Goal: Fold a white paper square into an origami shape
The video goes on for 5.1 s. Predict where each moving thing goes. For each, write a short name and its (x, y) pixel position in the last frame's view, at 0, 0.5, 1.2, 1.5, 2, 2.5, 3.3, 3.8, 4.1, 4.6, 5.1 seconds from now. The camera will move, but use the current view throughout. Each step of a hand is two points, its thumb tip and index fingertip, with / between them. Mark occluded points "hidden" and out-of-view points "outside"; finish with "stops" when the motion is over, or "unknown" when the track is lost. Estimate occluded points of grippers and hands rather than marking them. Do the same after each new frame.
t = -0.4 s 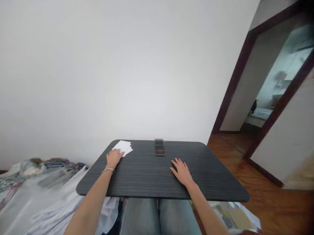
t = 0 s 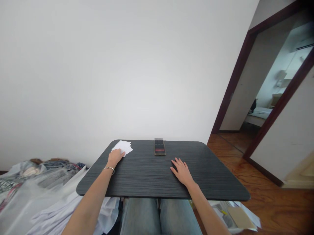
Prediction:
white paper square: hidden hidden hidden hidden hidden (125, 150) (126, 150) (141, 150) (163, 165) (166, 169) (161, 175)
left hand: (124, 152)/(121, 154) (122, 151)/(122, 147) (120, 151)/(124, 147) (122, 151)/(124, 147) (117, 150)/(122, 144) (119, 152)/(124, 146) (120, 151)/(123, 148) (136, 152)/(137, 151) (153, 164)/(154, 166) (157, 175)/(158, 166) (155, 175)/(156, 174)

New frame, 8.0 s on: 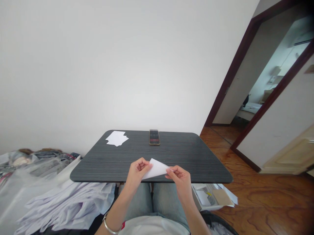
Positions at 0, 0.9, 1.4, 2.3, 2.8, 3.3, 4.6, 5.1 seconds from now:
left hand: (154, 165)/(148, 167) (155, 166)/(153, 159) (156, 168)/(154, 162) (156, 166)/(153, 163) stops
right hand: (167, 169)/(168, 172) (168, 169)/(169, 171) (167, 169)/(168, 171) (170, 166)/(168, 165) (170, 165)/(169, 167) (171, 165)/(168, 166) (176, 162)/(170, 165) (173, 163)/(171, 168)

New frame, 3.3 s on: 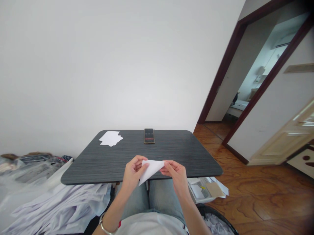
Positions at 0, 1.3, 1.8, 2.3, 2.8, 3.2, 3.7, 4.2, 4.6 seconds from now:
right hand: (165, 162)/(163, 163) (170, 159)/(164, 162) (167, 160)/(165, 165) (170, 159)/(167, 163) (163, 163)/(162, 165) (164, 161)/(162, 165) (167, 160)/(166, 165) (165, 161)/(162, 164) (148, 178)/(148, 176)

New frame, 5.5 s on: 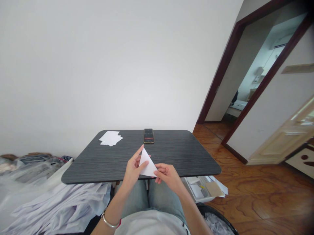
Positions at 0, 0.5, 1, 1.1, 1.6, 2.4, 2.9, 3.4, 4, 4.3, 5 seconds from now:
white paper square: (147, 164) (147, 166) (148, 165) (148, 164) (148, 163) (148, 163) (147, 162) (146, 161) (145, 160) stops
left hand: (149, 161)/(142, 146) (144, 156)/(141, 146) (146, 158)/(145, 149) (146, 159)/(144, 148) (149, 160)/(148, 151) (148, 159)/(142, 145) (147, 158)/(143, 147) (148, 159)/(146, 150) (148, 158)/(146, 150) (149, 159)/(147, 150) (147, 157)/(144, 148)
right hand: (153, 172)/(152, 171) (155, 171)/(156, 169) (157, 168)/(155, 164) (158, 167)/(156, 163) (157, 167)/(155, 164) (157, 165)/(155, 166) (157, 166)/(156, 163) (157, 166)/(156, 163) (159, 162)/(156, 166) (157, 164)/(156, 168) (159, 163)/(156, 169)

